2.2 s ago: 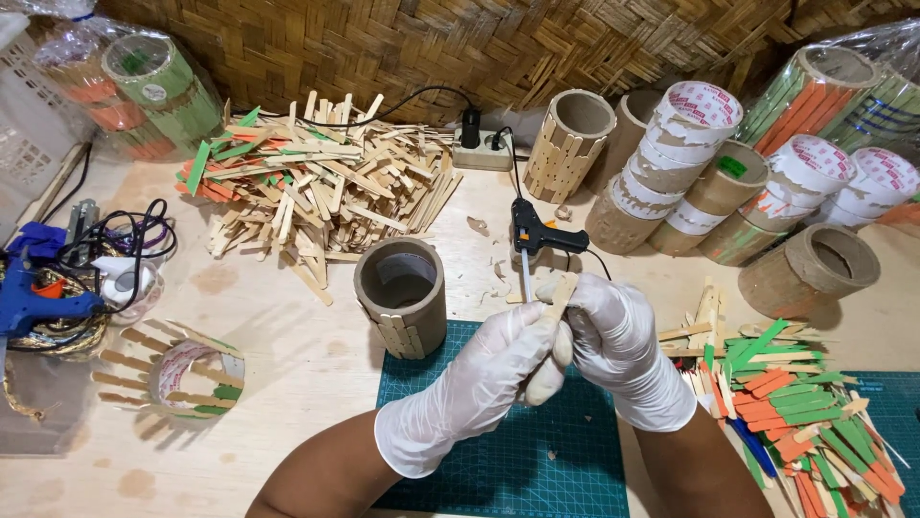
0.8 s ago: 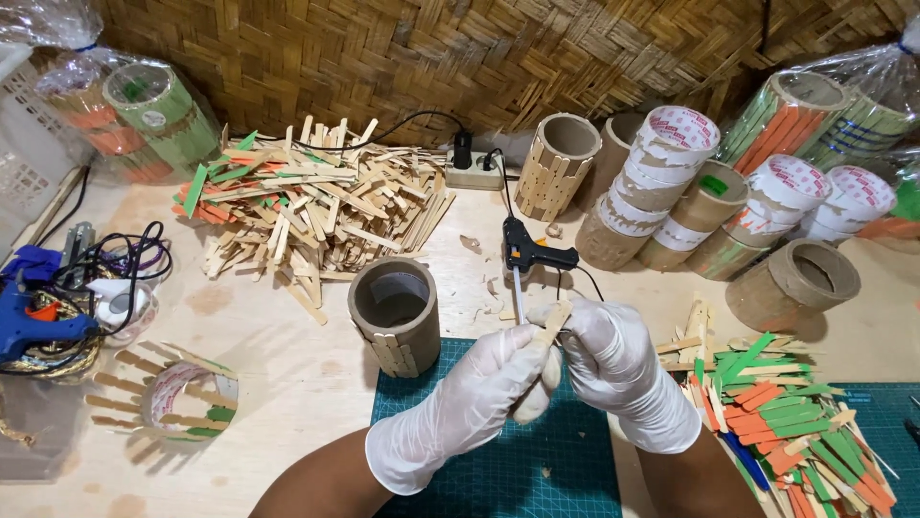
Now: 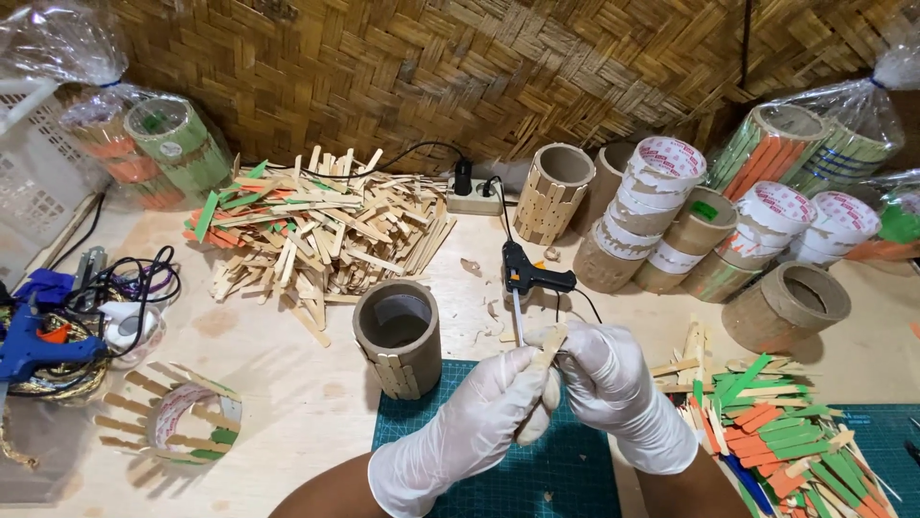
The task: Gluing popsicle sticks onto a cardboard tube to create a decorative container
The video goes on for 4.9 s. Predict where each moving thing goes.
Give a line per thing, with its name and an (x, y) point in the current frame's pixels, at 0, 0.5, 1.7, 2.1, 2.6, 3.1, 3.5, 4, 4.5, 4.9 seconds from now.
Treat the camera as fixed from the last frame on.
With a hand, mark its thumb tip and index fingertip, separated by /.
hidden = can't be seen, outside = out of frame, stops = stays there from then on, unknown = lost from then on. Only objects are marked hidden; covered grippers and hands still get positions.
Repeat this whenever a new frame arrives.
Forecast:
notched popsicle stick: (548, 353) (548, 351) (545, 340) (545, 339) (548, 337) (548, 340) (529, 331) (530, 322) (543, 325) (543, 322)
left hand: (547, 362)/(555, 398) (546, 360)/(551, 400) (540, 350)/(552, 391) (541, 351)/(549, 390) (544, 352)/(552, 388) (543, 351)/(559, 385) (530, 341)/(557, 332) (529, 318)/(545, 334) (531, 331)/(542, 339) (535, 333)/(547, 335)
right hand: (548, 355)/(538, 330) (554, 356)/(537, 331) (548, 355)/(528, 322) (540, 354)/(525, 321) (538, 357)/(526, 320) (557, 354)/(527, 320) (555, 350)/(540, 317) (577, 343)/(545, 321) (582, 342)/(559, 303) (567, 339)/(553, 320)

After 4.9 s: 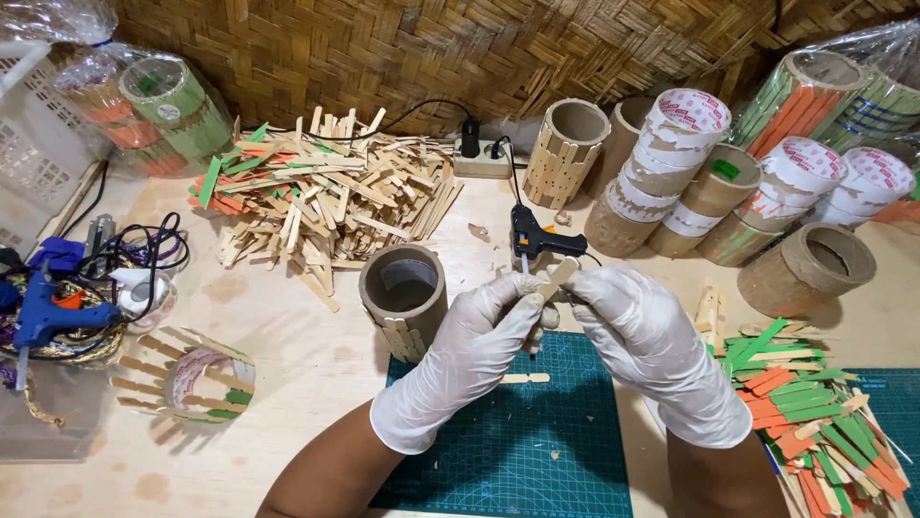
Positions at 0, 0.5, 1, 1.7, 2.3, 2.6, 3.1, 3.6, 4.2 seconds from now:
notched popsicle stick: (552, 283) (559, 294) (565, 300) (560, 300) (545, 289) (551, 288) (558, 298) stops
left hand: (544, 295)/(557, 297) (548, 305)/(565, 310) (554, 315)/(567, 329) (552, 314)/(564, 325) (542, 301)/(558, 314) (543, 303)/(561, 312) (554, 314)/(566, 336) (558, 323)/(568, 345) (554, 310)/(565, 333)
right hand: (577, 301)/(562, 281) (588, 306)/(567, 293) (586, 305)/(556, 295) (572, 313)/(557, 297) (568, 294)/(542, 283) (584, 299)/(560, 283) (585, 315)/(565, 289) (588, 319)/(556, 296) (590, 331)/(570, 298)

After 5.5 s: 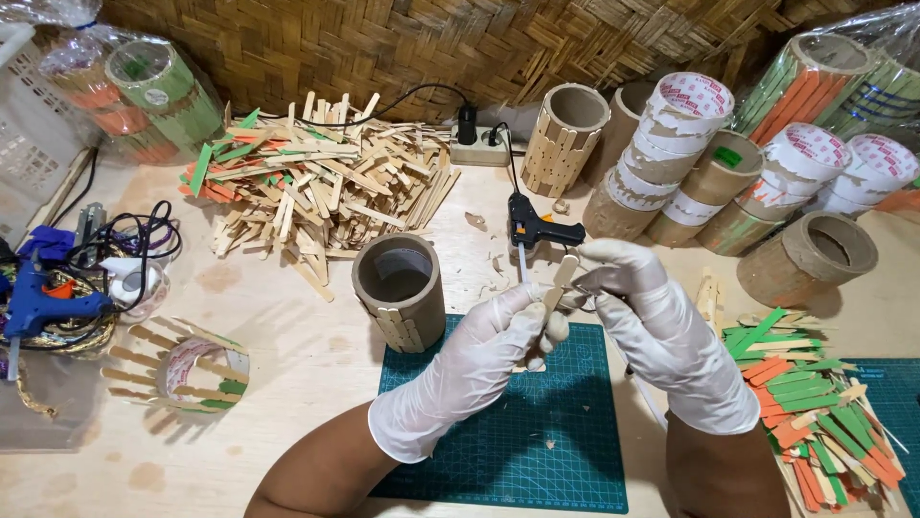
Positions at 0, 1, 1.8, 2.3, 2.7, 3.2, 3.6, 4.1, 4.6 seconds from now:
notched popsicle stick: (556, 288) (544, 275) (510, 407) stops
plain popsicle stick: hidden hidden hidden hidden hidden (659, 259) (571, 265) (572, 262) (588, 257)
utility knife: (586, 294) (597, 301) (689, 370) (743, 300) (774, 287) (680, 318) (627, 298) (616, 283) (606, 285)
left hand: (546, 305)/(567, 307) (528, 292)/(526, 230) (536, 406)/(555, 402) (597, 456)/(612, 462) (580, 452)/(587, 462) (572, 364)/(591, 351) (594, 321)/(600, 323) (577, 320)/(575, 339) (555, 301)/(559, 320)
right hand: (600, 301)/(585, 250) (545, 305)/(552, 275) (701, 360)/(693, 351) (747, 305)/(709, 297) (694, 299)/(700, 288) (660, 262)/(662, 256) (570, 297)/(586, 273) (558, 284)/(567, 260) (584, 290)/(582, 275)

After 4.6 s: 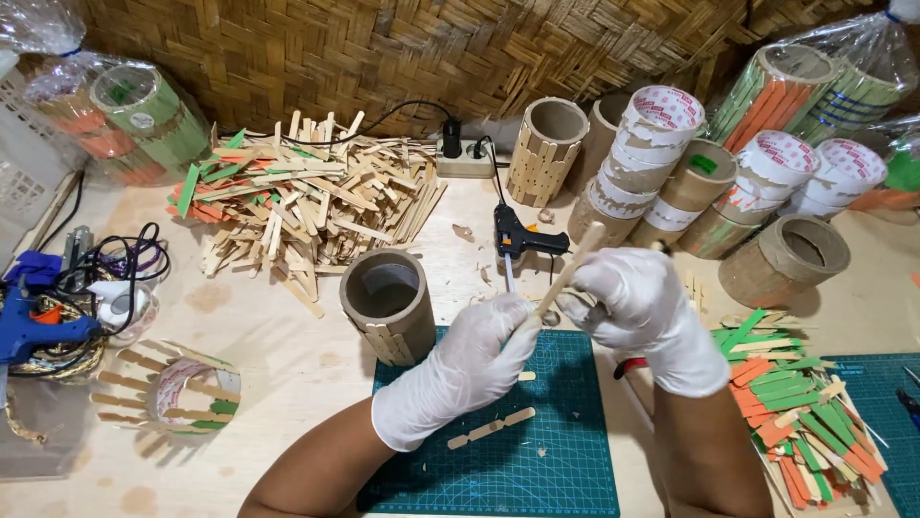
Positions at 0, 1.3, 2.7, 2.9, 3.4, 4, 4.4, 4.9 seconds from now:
plain popsicle stick: (568, 272) (581, 292) (579, 286) (574, 284) (573, 280) (566, 269) stops
utility knife: (586, 299) (623, 359) (608, 321) (609, 333) (607, 331) (602, 318) (606, 327) (607, 329)
left hand: (537, 317)/(542, 335) (505, 297)/(514, 275) (498, 300)/(509, 279) (495, 296)/(501, 272) (493, 290)/(494, 267) stops
right hand: (565, 305)/(564, 289) (613, 286)/(601, 253) (596, 301)/(552, 264) (597, 303)/(548, 273) (599, 301)/(550, 269) (598, 295)/(564, 262) (595, 290)/(571, 279) (593, 293)/(573, 271)

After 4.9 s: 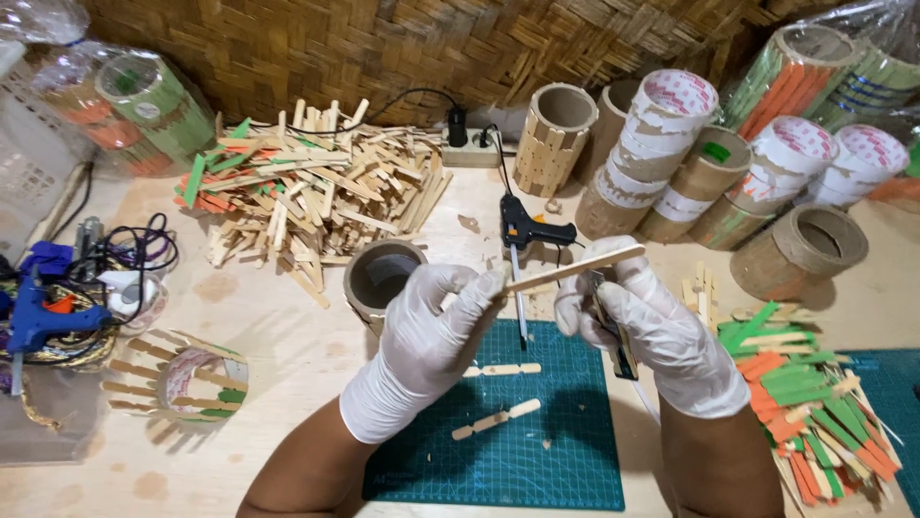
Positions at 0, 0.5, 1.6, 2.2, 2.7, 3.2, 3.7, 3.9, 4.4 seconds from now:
plain popsicle stick: (575, 268) (569, 262) (572, 264) (573, 265) (571, 255) (577, 261) (575, 261) (561, 252) (580, 272)
utility knife: (614, 328) (609, 321) (600, 277) (599, 274) (593, 257) (600, 262) (618, 346) (606, 334) (575, 304)
left hand: (493, 289)/(504, 266) (487, 287)/(496, 263) (489, 286)/(497, 262) (492, 291)/(498, 268) (501, 291)/(505, 273) (511, 295)/(510, 272) (507, 290)/(520, 273) (496, 273)/(501, 266) (533, 315)/(536, 347)
right hand: (600, 291)/(580, 269) (601, 291)/(584, 259) (588, 268)/(562, 295) (601, 266)/(570, 290) (601, 253)/(575, 267) (599, 262)/(576, 257) (573, 279)/(565, 309) (597, 284)/(575, 301) (595, 300)/(566, 302)

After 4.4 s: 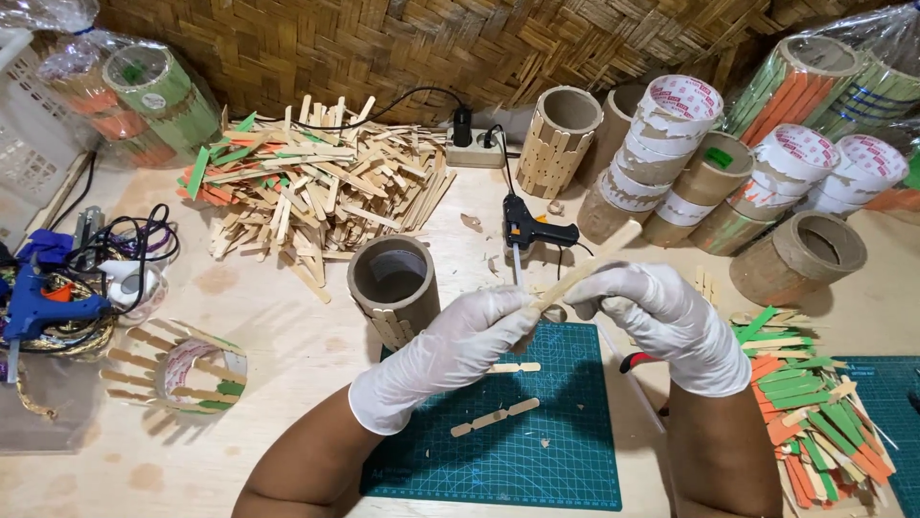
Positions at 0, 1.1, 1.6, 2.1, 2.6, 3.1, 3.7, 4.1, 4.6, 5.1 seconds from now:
plain popsicle stick: (585, 269) (576, 262) (571, 257) (576, 260) (571, 257) (564, 253) (564, 252) (569, 257) (556, 252) (563, 260)
utility knife: (579, 301) (559, 299) (553, 310) (558, 310) (562, 310) (569, 295) (609, 385) (591, 360) (574, 336) (560, 317)
left hand: (538, 311)/(540, 342) (542, 297)/(557, 292) (531, 304)/(546, 321) (539, 307)/(544, 340) (531, 325)/(550, 343) (532, 320)/(540, 347) (529, 318)/(550, 335) (539, 316)/(538, 345) (533, 309)/(543, 336) (541, 313)/(547, 340)
right hand: (600, 296)/(570, 298) (571, 310)/(541, 288) (545, 317)/(522, 298) (551, 324)/(537, 317) (580, 311)/(553, 324) (576, 302)/(559, 296) (618, 369)/(568, 378) (585, 338)/(546, 303) (596, 309)/(550, 287) (584, 336)/(558, 302)

